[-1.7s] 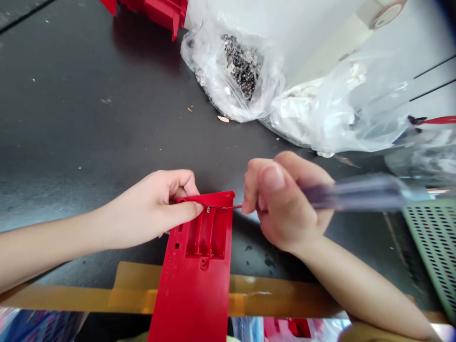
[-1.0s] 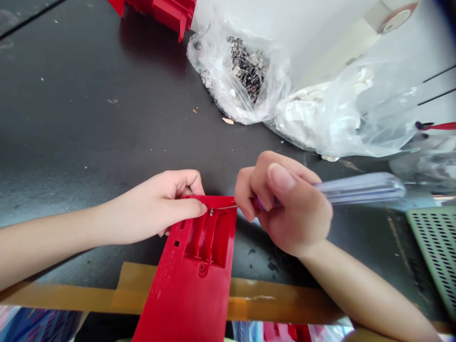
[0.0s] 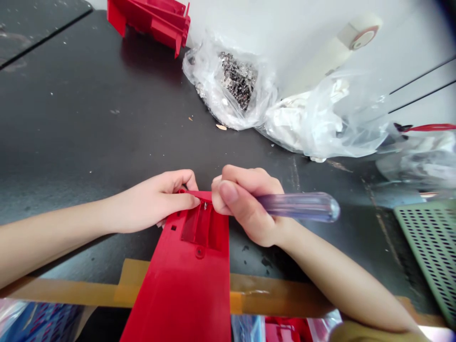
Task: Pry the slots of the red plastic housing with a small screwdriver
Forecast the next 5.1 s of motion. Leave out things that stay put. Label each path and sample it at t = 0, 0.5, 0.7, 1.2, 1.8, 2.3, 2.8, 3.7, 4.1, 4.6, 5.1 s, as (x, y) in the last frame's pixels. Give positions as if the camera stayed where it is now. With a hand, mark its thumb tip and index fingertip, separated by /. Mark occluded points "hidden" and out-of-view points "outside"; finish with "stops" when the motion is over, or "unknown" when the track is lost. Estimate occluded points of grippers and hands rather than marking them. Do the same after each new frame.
red plastic housing: (190, 266) (195, 261) (199, 262) (211, 261) (212, 263) (207, 263) (207, 262) (226, 260) (225, 262) stops
small screwdriver with clear purple handle: (267, 205) (273, 173) (271, 180) (273, 202) (270, 220) (274, 182) (272, 192) (280, 192) (280, 196) (270, 210) (271, 201)
left hand: (207, 202)/(199, 198) (213, 198)/(196, 206) (211, 196)/(201, 208) (207, 208)/(198, 207) (209, 213)/(197, 209) (210, 217)/(200, 209) (214, 212)/(203, 206) (215, 223)/(198, 222) (219, 222)/(203, 227) (214, 218)/(200, 231) (214, 218)/(198, 225)
right hand: (213, 193)/(243, 213) (258, 140)/(268, 183) (240, 152)/(250, 193) (240, 177)/(244, 208) (223, 189)/(236, 213) (247, 152)/(255, 206) (234, 171)/(249, 214) (243, 166)/(255, 207) (243, 169)/(257, 207) (220, 182)/(247, 210) (225, 174)/(244, 206)

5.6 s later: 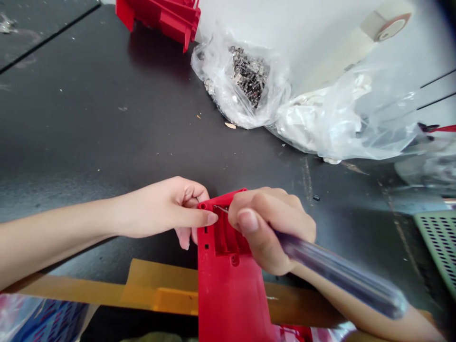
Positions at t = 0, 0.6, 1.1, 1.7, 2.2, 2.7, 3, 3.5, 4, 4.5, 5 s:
red plastic housing: (230, 267) (230, 268) (231, 268) (233, 270) (229, 267) (233, 273) (232, 269) (238, 275) hidden (235, 291) (223, 251)
small screwdriver with clear purple handle: (292, 247) (295, 225) (292, 238) (289, 229) (293, 227) (291, 208) (290, 226) (300, 205) outside outside (369, 318)
left hand: (224, 231)/(207, 223) (226, 229)/(205, 224) (227, 229)/(208, 223) (228, 224)/(206, 222) (224, 228)/(207, 223) (225, 221)/(205, 221) (224, 223)/(205, 222) (229, 222)/(204, 214) unknown
right hand: (229, 210)/(255, 246) (248, 198)/(268, 224) (225, 200)/(257, 235) (222, 202)/(261, 228) (232, 197)/(265, 228) (238, 183)/(260, 220) (228, 197)/(264, 226) (260, 171)/(272, 209) outside outside (388, 300)/(338, 296)

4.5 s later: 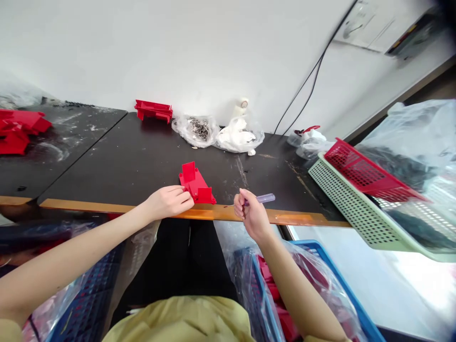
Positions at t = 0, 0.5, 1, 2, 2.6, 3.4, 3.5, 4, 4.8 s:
small screwdriver with clear purple handle: (254, 201) (248, 192) (221, 193) (214, 195) (215, 200) (213, 197) (216, 193) (212, 197) (211, 197)
left hand: (190, 197)/(187, 208) (186, 200)/(187, 189) (190, 199)/(195, 192) (194, 200)/(195, 183) (190, 200)/(195, 183) (191, 197)/(195, 182) (189, 199)/(195, 181) (189, 205)/(192, 184) (191, 200)/(192, 187)
right hand: (239, 189)/(244, 204) (248, 182)/(241, 191) (226, 192)/(220, 191) (213, 197)/(216, 196) (213, 201)/(215, 204) (211, 196)/(214, 203) (213, 192)/(216, 199) (211, 201)/(208, 199) (207, 197)/(212, 202)

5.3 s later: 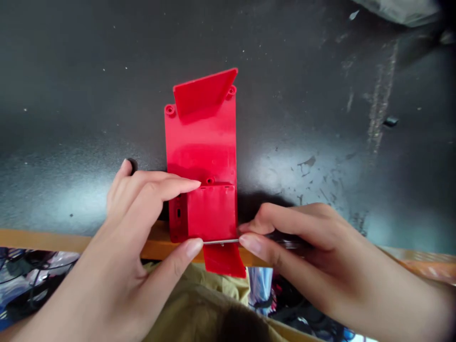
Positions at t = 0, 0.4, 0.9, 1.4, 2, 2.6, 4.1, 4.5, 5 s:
small screwdriver with clear purple handle: (258, 239) (282, 238) (255, 242) (253, 238) (255, 236) (256, 229) (257, 241) stops
left hand: (188, 234)/(196, 194) (172, 233)/(192, 181) (193, 238)/(196, 191) (176, 217)/(195, 188) (197, 227)/(196, 191) (186, 219)/(195, 192) (181, 223)/(198, 187) (185, 228)/(198, 189) (185, 228)/(198, 190)
right hand: (242, 237)/(266, 267) (267, 236)/(276, 245) (239, 247)/(245, 251) (239, 245)/(248, 250) (237, 246)/(251, 256) (240, 234)/(257, 251) (239, 254)/(252, 258) (238, 246)/(248, 259) (242, 247)/(245, 250)

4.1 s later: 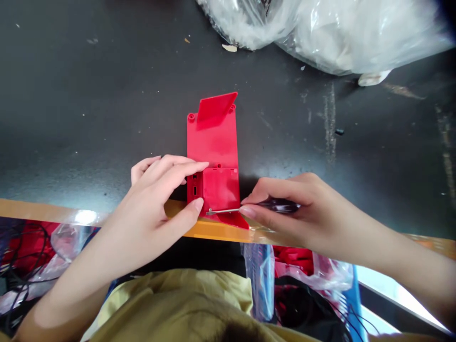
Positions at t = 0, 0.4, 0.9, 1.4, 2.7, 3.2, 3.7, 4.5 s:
small screwdriver with clear purple handle: (255, 207) (254, 206) (253, 207) (253, 204) (254, 206) (254, 204) (253, 205) (277, 208)
left hand: (196, 199)/(210, 172) (200, 202)/(210, 172) (200, 203)/(210, 172) (205, 209)/(211, 172) (199, 201)/(210, 172) (208, 207)/(214, 181) (206, 202)/(206, 177) (227, 206)/(218, 182)
right hand: (243, 216)/(252, 223) (242, 209)/(250, 221) (244, 210)/(247, 218) (243, 205)/(250, 212) (242, 212)/(249, 219) (242, 208)/(252, 222) (242, 206)/(260, 225) (273, 217)/(257, 215)

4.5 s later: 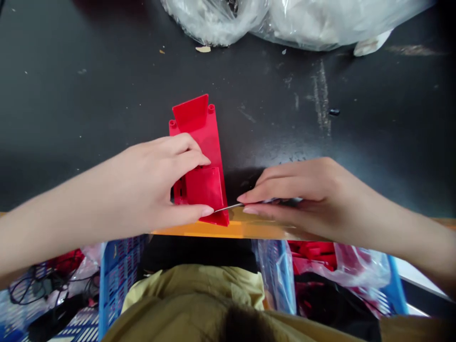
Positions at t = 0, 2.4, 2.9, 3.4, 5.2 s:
red plastic housing: (199, 161) (194, 210) (194, 210) (194, 210) (193, 166)
small screwdriver with clear purple handle: (256, 202) (299, 232) (285, 233) (282, 242) (245, 210)
right hand: (250, 212)/(239, 211) (288, 235)/(287, 228) (277, 239)/(277, 233) (271, 248)/(270, 244) (238, 212)/(234, 214)

